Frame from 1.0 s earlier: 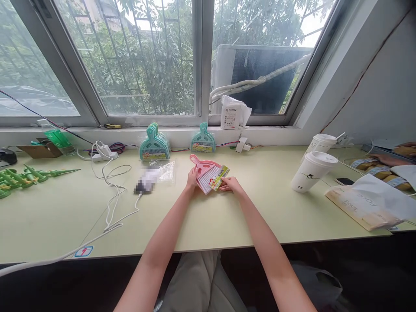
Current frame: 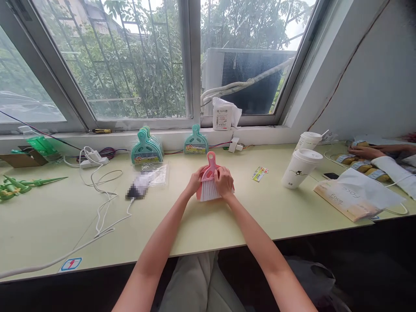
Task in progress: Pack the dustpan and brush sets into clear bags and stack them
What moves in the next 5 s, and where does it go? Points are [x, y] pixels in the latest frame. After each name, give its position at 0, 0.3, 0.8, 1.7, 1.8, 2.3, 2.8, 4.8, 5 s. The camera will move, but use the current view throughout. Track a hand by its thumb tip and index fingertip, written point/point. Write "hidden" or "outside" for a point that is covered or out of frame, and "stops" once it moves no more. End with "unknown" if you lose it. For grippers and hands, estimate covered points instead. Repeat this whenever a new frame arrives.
pink dustpan: [209, 180] [200, 167] [196, 182] [222, 184] [223, 183] [220, 182] [220, 182] hidden [197, 174]
pink hand brush: [210, 180] [216, 176] [234, 184] [218, 185] [219, 184] [217, 183] [217, 183] hidden [195, 174]
yellow-green label card: [259, 173] [259, 173] [259, 173] [259, 173] [259, 173] [259, 173] [259, 173] [240, 196] [233, 188]
left hand: [206, 173]/[210, 166] [196, 168]/[200, 161] [182, 174]/[184, 176] [208, 183]/[208, 188] [207, 184]/[209, 184] [202, 183]/[206, 183] [203, 184]/[207, 185] unknown
right hand: [218, 170]/[216, 174] [222, 169]/[218, 171] [231, 176]/[232, 176] [214, 181]/[214, 181] [214, 181]/[214, 181] [212, 182]/[211, 181] [213, 182]/[213, 182] [232, 189]/[231, 184] [229, 177]/[227, 175]

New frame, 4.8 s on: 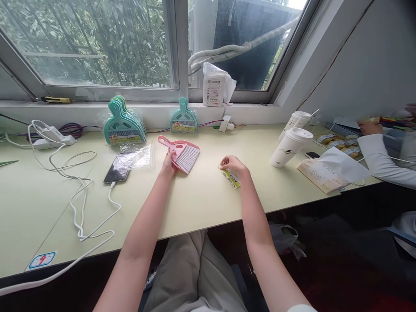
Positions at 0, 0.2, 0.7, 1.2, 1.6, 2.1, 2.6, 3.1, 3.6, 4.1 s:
pink dustpan: hidden [185, 154] [202, 161] [198, 158] [202, 159] [192, 150] [195, 151] [198, 149] [199, 154] [199, 155]
pink hand brush: hidden [183, 154] [201, 161] [197, 157] [201, 159] [190, 149] [193, 150] [197, 148] [198, 154] [197, 155]
yellow-green label card: [230, 176] [224, 168] [206, 170] [209, 165] [205, 167] [197, 155] [200, 157] [205, 154] stops
clear plastic bag: [136, 157] [136, 157] [136, 157] [136, 157] [136, 157] [136, 157] [136, 157] [132, 159] [159, 156] [164, 154]
right hand: [222, 169]/[221, 164] [219, 157]/[217, 155] [194, 164]/[185, 153] [195, 159]/[200, 147] [200, 155]/[200, 146] [208, 152]/[212, 149] [200, 156]/[203, 153] [204, 153]/[208, 151] [207, 157]/[208, 154] [207, 157]/[207, 154]

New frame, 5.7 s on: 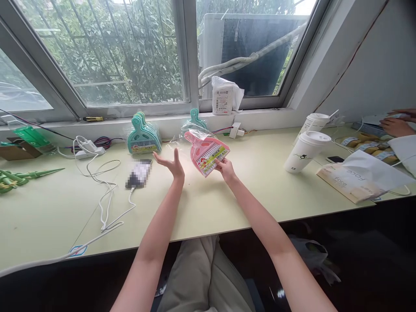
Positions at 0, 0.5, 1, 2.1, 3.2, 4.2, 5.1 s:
pink dustpan: [208, 153] [209, 152] [211, 151] [209, 154] [209, 155] [208, 159] [198, 140]
pink hand brush: [207, 153] [207, 151] [209, 151] [208, 153] [207, 155] [206, 157] [198, 139]
yellow-green label card: [213, 159] [213, 158] [216, 159] [214, 162] [213, 163] [211, 166] [200, 148]
clear plastic bag: [194, 141] [203, 149] [209, 153] [208, 157] [208, 159] [208, 161] [198, 142]
left hand: [180, 149]/[164, 147] [198, 158]/[201, 155] [208, 162]/[213, 161] [205, 164]/[208, 159] [204, 166]/[206, 159] [200, 168]/[204, 164] [187, 150]/[188, 148]
right hand: [213, 158]/[215, 157] [214, 158]/[217, 156] [217, 156]/[221, 153] [216, 161]/[219, 158] [215, 162]/[217, 160] [220, 159]/[221, 160] [209, 148]/[212, 146]

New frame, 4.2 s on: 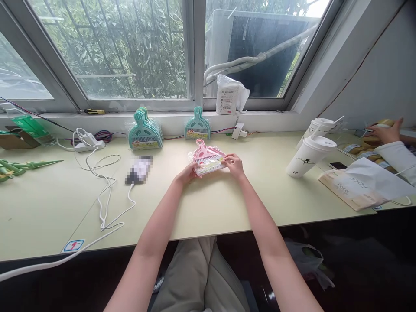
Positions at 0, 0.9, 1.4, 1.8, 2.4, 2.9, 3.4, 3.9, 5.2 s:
pink dustpan: [209, 159] [201, 140] [195, 128] stops
pink hand brush: [208, 157] [201, 139] [195, 127] stops
yellow-green label card: [213, 166] [201, 146] [195, 135] [197, 135] [199, 136] [197, 135] stops
clear plastic bag: [209, 160] [201, 141] [195, 129] stops
left hand: [201, 167]/[205, 164] [188, 149]/[189, 146] [183, 138]/[180, 130] [188, 138]/[187, 130] [189, 138]/[188, 130] [189, 139]/[182, 129] [180, 144]/[177, 137] [134, 140]/[125, 133] [137, 146]/[137, 143]
right hand: [222, 160]/[222, 160] [211, 148]/[213, 145] [203, 136]/[209, 127] [206, 136]/[212, 128] [208, 136]/[214, 128] [205, 137]/[206, 124] [200, 152]/[197, 151] [195, 150]/[196, 143] [199, 142]/[191, 136]

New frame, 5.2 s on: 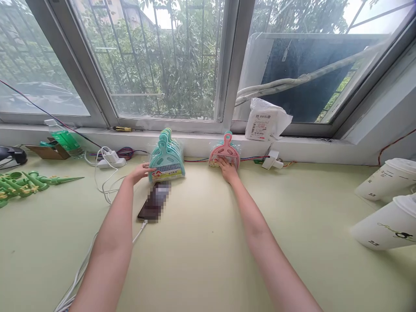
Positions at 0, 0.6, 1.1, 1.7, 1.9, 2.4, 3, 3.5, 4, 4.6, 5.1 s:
teal dustpan: [166, 164] [167, 157] [204, 175] [208, 179] [208, 178] [207, 179] [207, 179] [207, 179] [223, 189] [229, 203] [246, 191]
teal hand brush: [166, 163] [167, 156] [204, 174] [208, 178] [207, 178] [207, 178] [207, 179] [207, 178] [222, 187] [226, 200] [244, 188]
yellow-green label card: [167, 174] [169, 167] [209, 184] [211, 189] [211, 188] [210, 188] [211, 188] [211, 187] [228, 202] [238, 213] [253, 202]
clear plastic bag: [166, 166] [167, 159] [205, 178] [209, 182] [209, 181] [208, 182] [209, 182] [209, 182] [223, 192] [225, 196] [201, 192]
left hand: [157, 171]/[158, 166] [156, 162]/[158, 155] [194, 180]/[193, 175] [200, 183]/[196, 177] [200, 183]/[197, 177] [200, 182]/[196, 177] [200, 182]/[197, 177] [198, 180]/[197, 175] [214, 195]/[211, 183] [205, 190]/[209, 191] unknown

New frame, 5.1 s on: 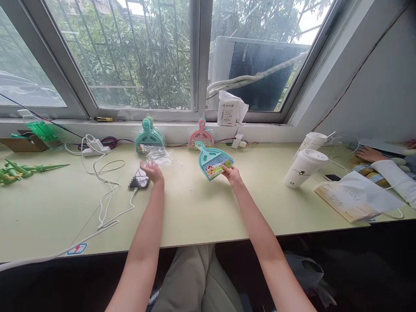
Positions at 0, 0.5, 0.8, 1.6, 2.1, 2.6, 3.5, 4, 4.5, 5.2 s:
teal dustpan: [214, 161] [203, 170] [199, 171] [199, 172] [206, 170] [204, 173] [199, 178] [218, 177] [218, 177] [203, 169]
teal hand brush: [213, 160] [203, 170] [199, 171] [199, 172] [205, 172] [214, 174] [231, 177] [216, 177] [216, 177] [202, 168]
yellow-green label card: [218, 168] [211, 170] [239, 165] [253, 173] [253, 173] [253, 173] [253, 173] [253, 173] [253, 173] [255, 176]
clear plastic bag: [180, 166] [160, 164] stops
right hand: [221, 166]/[224, 164] [215, 167]/[216, 169] [243, 164]/[236, 168] [218, 167]/[216, 168] [208, 169]/[208, 166] [214, 164]/[215, 166] [227, 169]/[229, 169] [211, 176]/[211, 175] [211, 177]/[210, 176] [239, 168]/[241, 164]

